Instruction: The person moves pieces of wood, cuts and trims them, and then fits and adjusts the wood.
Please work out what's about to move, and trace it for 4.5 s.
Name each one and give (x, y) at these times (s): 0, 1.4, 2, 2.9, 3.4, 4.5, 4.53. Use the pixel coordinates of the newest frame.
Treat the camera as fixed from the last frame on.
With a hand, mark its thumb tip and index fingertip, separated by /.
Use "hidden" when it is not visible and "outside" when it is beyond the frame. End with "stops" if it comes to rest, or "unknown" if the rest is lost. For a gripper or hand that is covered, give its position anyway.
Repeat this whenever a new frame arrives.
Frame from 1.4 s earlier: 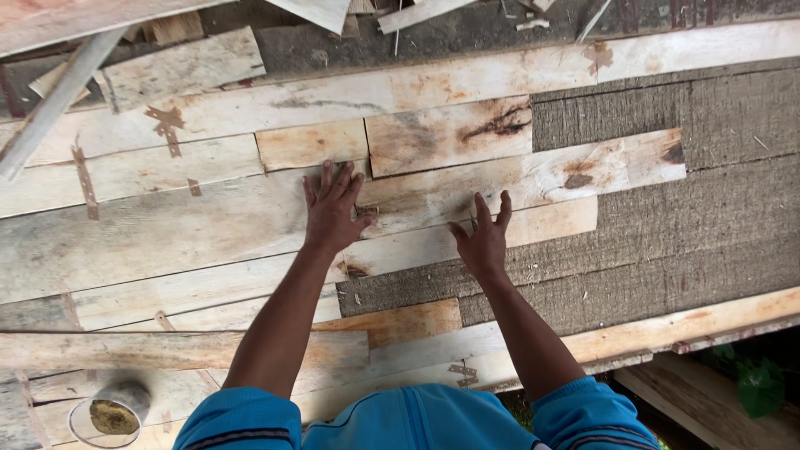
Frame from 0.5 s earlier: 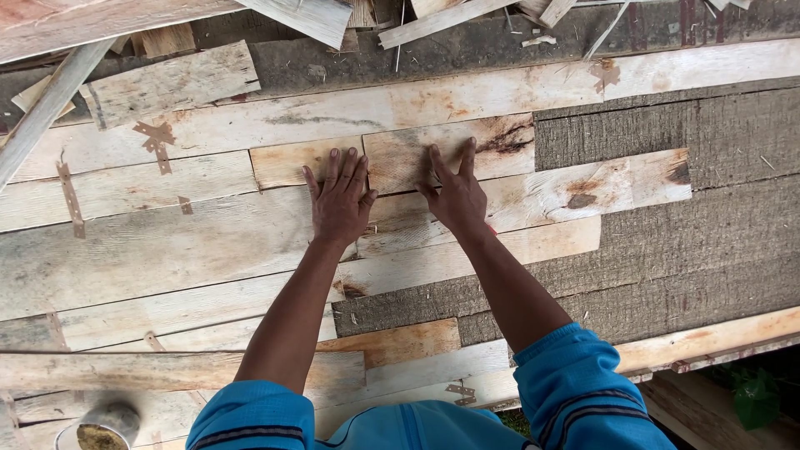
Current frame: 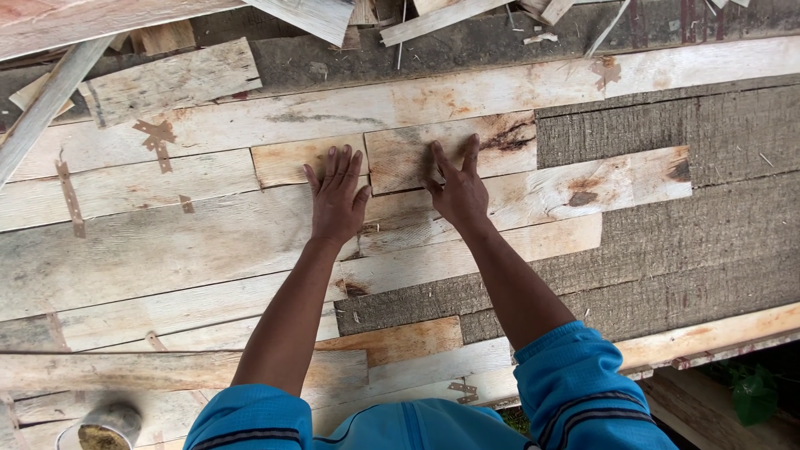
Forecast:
left hand: (370, 184)/(362, 152) (383, 204)/(374, 164) (385, 209)/(374, 163) (365, 196)/(365, 175) stops
right hand: (422, 182)/(433, 143) (418, 211)/(433, 144) (418, 209)/(435, 144) (411, 182)/(432, 143) stops

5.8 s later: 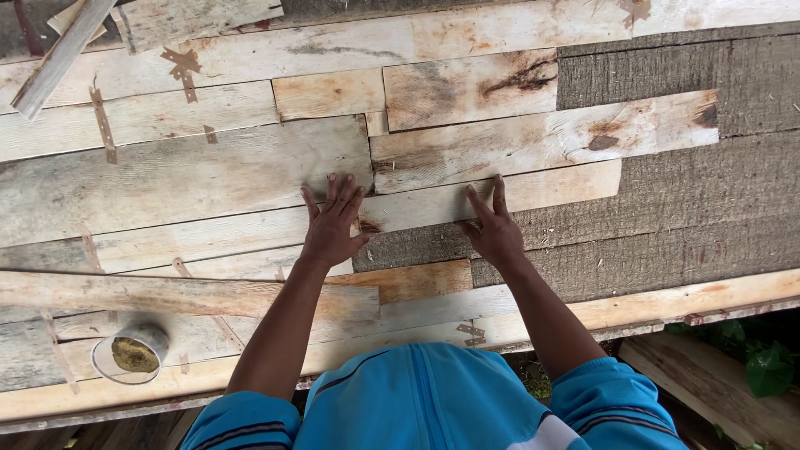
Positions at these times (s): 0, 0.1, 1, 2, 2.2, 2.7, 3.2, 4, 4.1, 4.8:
red utility knife: hidden hidden hidden hidden hidden (431, 275) (425, 296) (413, 334) (414, 337) (385, 350)
long narrow tan veneer strip: (144, 294) (144, 294) (144, 294) (144, 294) (144, 294) (144, 294) (144, 294) (84, 321) (78, 325) (49, 317)
left hand: (371, 237)/(364, 188) (371, 239)/(364, 189) (373, 237)/(360, 186) (359, 249)/(348, 209) (349, 247)/(344, 214) (345, 302)/(345, 277) (348, 321)/(344, 295) (348, 328)/(346, 303) (344, 326)/(343, 301) (275, 336)/(280, 300)
right hand: (458, 226)/(467, 188) (459, 225)/(466, 187) (458, 223)/(466, 186) (458, 244)/(460, 211) (457, 248)/(458, 215) (368, 260)/(377, 248) (381, 293)/(387, 284) (374, 308)/(385, 294) (373, 308)/(386, 295) (376, 313)/(382, 310)

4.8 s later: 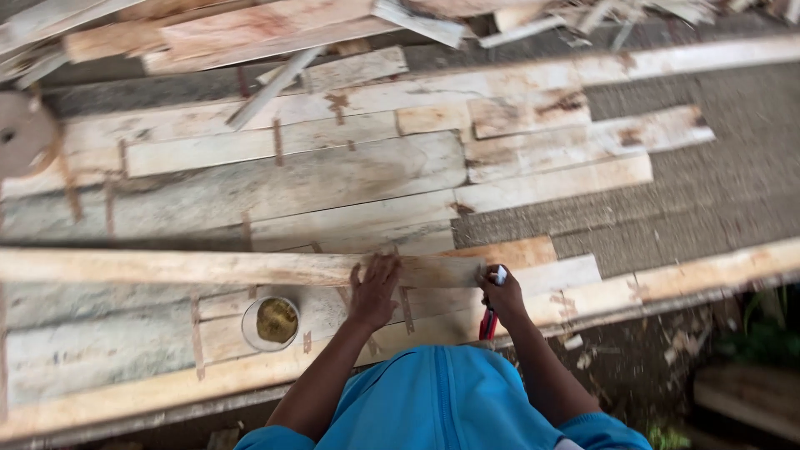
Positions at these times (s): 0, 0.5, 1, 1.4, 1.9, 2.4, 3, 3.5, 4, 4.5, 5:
red utility knife: (491, 312) (489, 326) (483, 324) (459, 305) (426, 190) (395, 81) (384, 20) outside outside (376, 17) (368, 28)
long narrow tan veneer strip: (231, 267) (257, 277) (212, 294) (190, 301) (193, 282) (357, 220) stops
long pinkish veneer strips: (338, 18) (338, 18) (338, 18) (338, 18) (338, 18) (338, 18) outside outside outside outside outside
short grey-white veneer piece with dark stain: (419, 22) (419, 22) (419, 22) (419, 22) (419, 22) (419, 22) outside outside outside outside outside
orange veneer strip: hidden hidden hidden (176, 16) (176, 16) (176, 16) (176, 16) (176, 16) outside outside outside
left hand: (394, 303)/(401, 265) (381, 291)/(394, 256) (372, 297)/(387, 258) (340, 290)/(350, 246) (345, 261)/(329, 218) (338, 68)/(317, 60) (318, 47)/(305, 44) outside (256, 17)/(257, 25) outside outside
right hand: (480, 278)/(484, 276) (478, 286)/(481, 284) (465, 283)/(467, 282) (434, 263)/(435, 263) (414, 224)/(423, 227) (395, 38)/(394, 53) outside outside outside outside outside

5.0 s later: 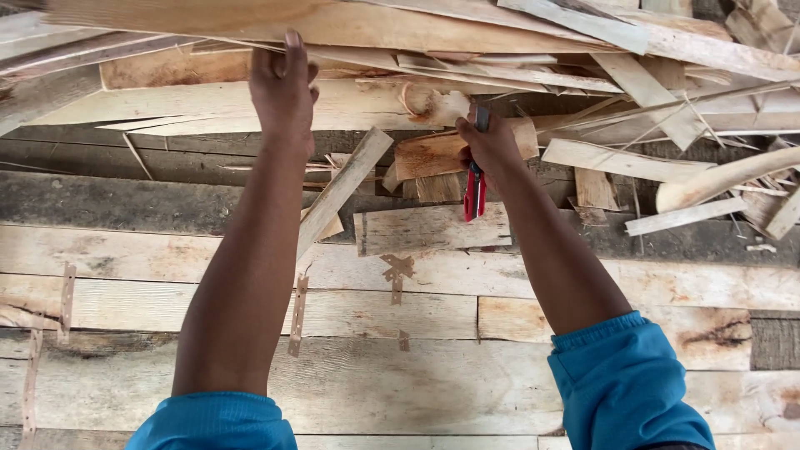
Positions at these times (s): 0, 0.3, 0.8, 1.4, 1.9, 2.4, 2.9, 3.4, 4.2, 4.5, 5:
red utility knife: (476, 175) (466, 176) (450, 178) (452, 178) (442, 132) (539, 213) (728, 266) outside outside outside outside
wide pale veneer sheet with a knot: (350, 105) (350, 105) (340, 114) (329, 109) (346, 118) (393, 164) (618, 148) outside outside outside outside
long pinkish veneer strips: (481, 10) (502, 22) (484, 26) (427, 17) (427, 17) (427, 17) (427, 17) (427, 17) (427, 17) hidden hidden
orange veneer strip: (325, 25) (333, 61) (331, 65) (344, 60) (351, 78) (351, 78) (351, 78) (351, 78) (351, 78) (351, 78) hidden
left hand: (292, 36)/(294, 56) (302, 87)/(299, 111) (299, 89)/(267, 97) (289, 102)/(276, 95) (291, 133)/(291, 118) (306, 144)/(307, 152) (450, 31)/(443, 58) (588, 371)/(615, 344) outside outside outside
right hand: (458, 119)/(463, 124) (435, 144)/(482, 100) (426, 135)/(425, 126) (413, 123)/(428, 115) (443, 149)/(444, 125) (508, 197)/(549, 151) (742, 181)/outside (695, 432)/(665, 432) outside outside outside

